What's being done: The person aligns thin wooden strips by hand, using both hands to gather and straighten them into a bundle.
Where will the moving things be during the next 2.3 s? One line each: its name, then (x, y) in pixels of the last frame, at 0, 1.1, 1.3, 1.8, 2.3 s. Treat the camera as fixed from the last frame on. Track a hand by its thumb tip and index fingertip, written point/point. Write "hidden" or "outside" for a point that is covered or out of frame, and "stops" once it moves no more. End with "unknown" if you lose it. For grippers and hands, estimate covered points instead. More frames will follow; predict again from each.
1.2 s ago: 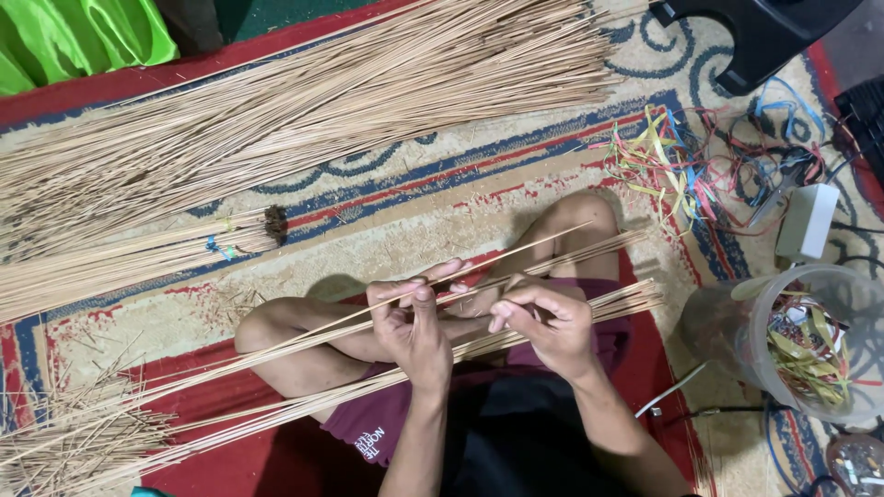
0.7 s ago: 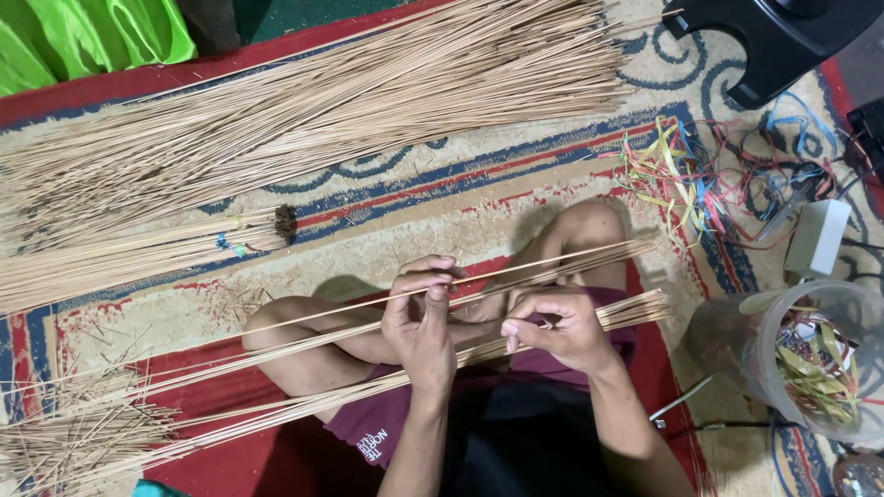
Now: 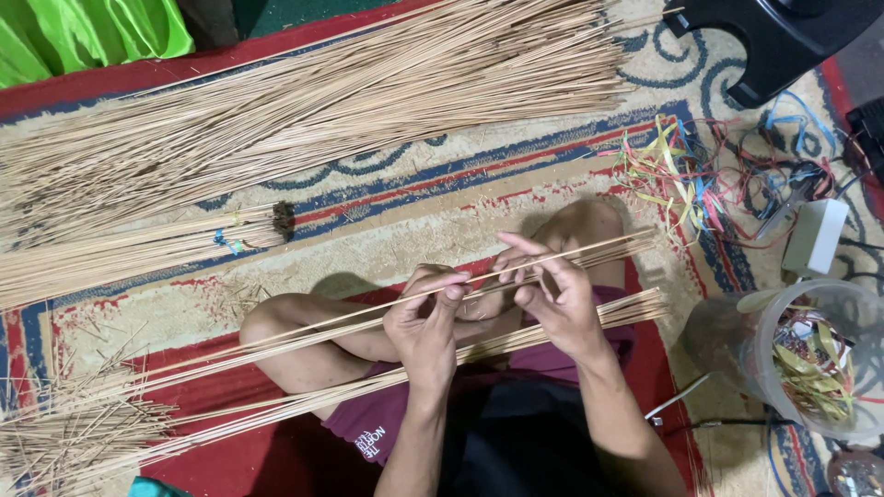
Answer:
long thin wooden strip: (345, 316) (387, 281) (348, 285) (351, 300) (348, 298)
left hand: (461, 280)/(468, 279) (408, 269)/(431, 266) (388, 266)/(411, 266) (431, 274)/(437, 274) (456, 280)/(450, 275)
right hand: (517, 294)/(503, 238) (578, 241)/(567, 246) (508, 279)/(503, 278) (490, 276)/(495, 265) (526, 268)/(512, 262)

